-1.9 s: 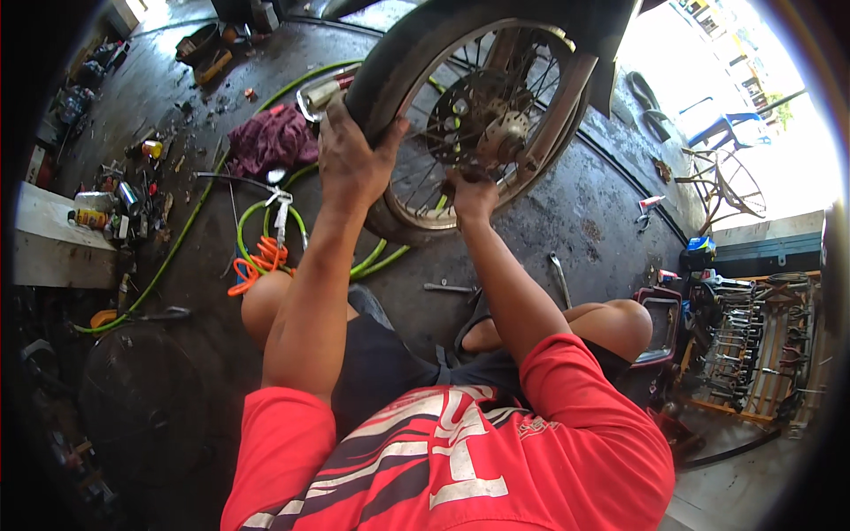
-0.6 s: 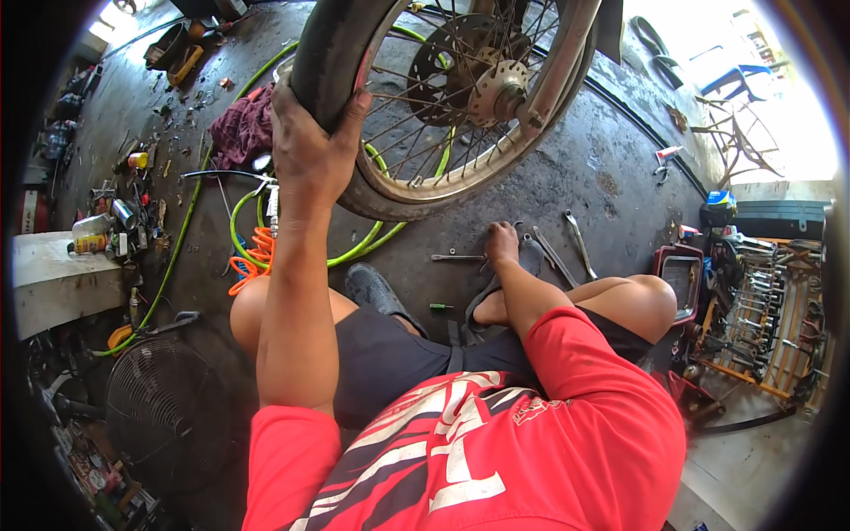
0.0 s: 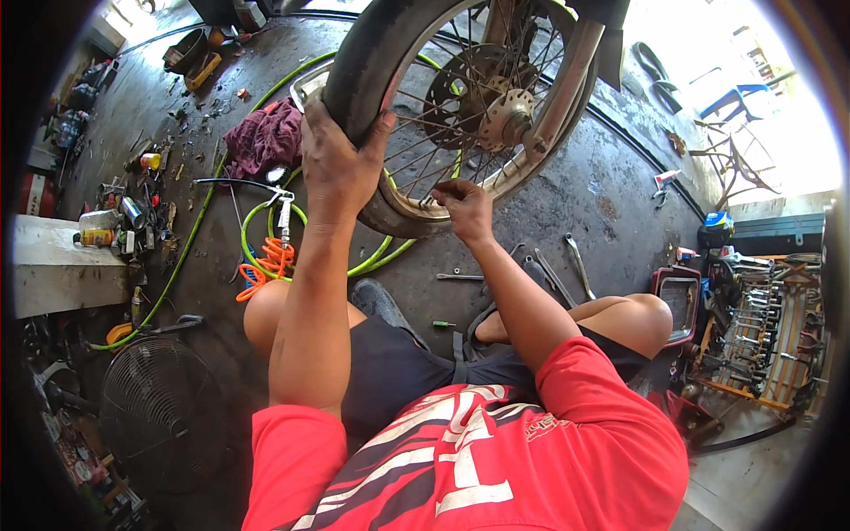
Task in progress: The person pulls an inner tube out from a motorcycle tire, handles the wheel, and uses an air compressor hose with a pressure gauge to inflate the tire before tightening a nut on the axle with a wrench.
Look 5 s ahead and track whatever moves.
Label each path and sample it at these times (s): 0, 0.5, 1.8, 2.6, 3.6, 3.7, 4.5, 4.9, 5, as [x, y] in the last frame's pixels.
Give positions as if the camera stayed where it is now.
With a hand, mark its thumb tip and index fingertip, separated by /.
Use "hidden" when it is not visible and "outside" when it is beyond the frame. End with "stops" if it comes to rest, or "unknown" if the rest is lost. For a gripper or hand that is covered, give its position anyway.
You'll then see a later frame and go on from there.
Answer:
large silver wrench: [579, 265] [579, 265] [579, 265] [579, 265] [569, 254] [577, 261] [624, 81] [523, 202] [511, 207]
left hand: [398, 117]/[325, 88] [398, 117]/[326, 88] [388, 121]/[319, 94] [387, 124]/[320, 93] [382, 124]/[311, 97] [386, 125]/[313, 95] [396, 113]/[324, 89] [357, 42]/[366, 59] [392, 58]/[392, 69]
right hand: [440, 196]/[440, 188] [431, 190]/[445, 195] [430, 198]/[434, 193] [430, 199]/[430, 191] [572, 251]/[582, 249] [575, 254]/[579, 251] [574, 146]/[568, 145] [533, 173]/[527, 174] [531, 177]/[526, 173]

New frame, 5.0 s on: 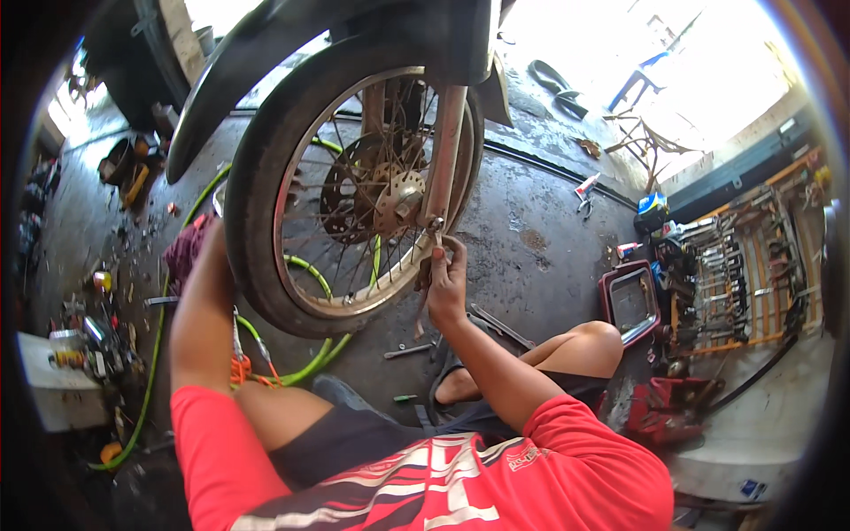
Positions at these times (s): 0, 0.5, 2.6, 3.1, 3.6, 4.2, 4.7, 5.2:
large silver wrench: [429, 283] [471, 245] [504, 332] [504, 332] [504, 332] [504, 332] hidden hidden
dark offset ring wrench: hidden hidden hidden hidden hidden hidden [413, 368] [438, 301]
left hand: [287, 169]/[292, 177] [331, 194]/[328, 199] [340, 204]/[337, 207] [313, 194]/[313, 197] [114, 275]/[123, 277] [241, 334]/[240, 318] [293, 348]/[279, 342] [115, 213]/[121, 209]
right hand: [440, 249]/[436, 245] [469, 247]/[466, 230] [421, 230]/[454, 234] [416, 231]/[457, 229] [419, 395]/[415, 384] [412, 432]/[414, 430] [434, 361]/[432, 350] [445, 294]/[435, 309]

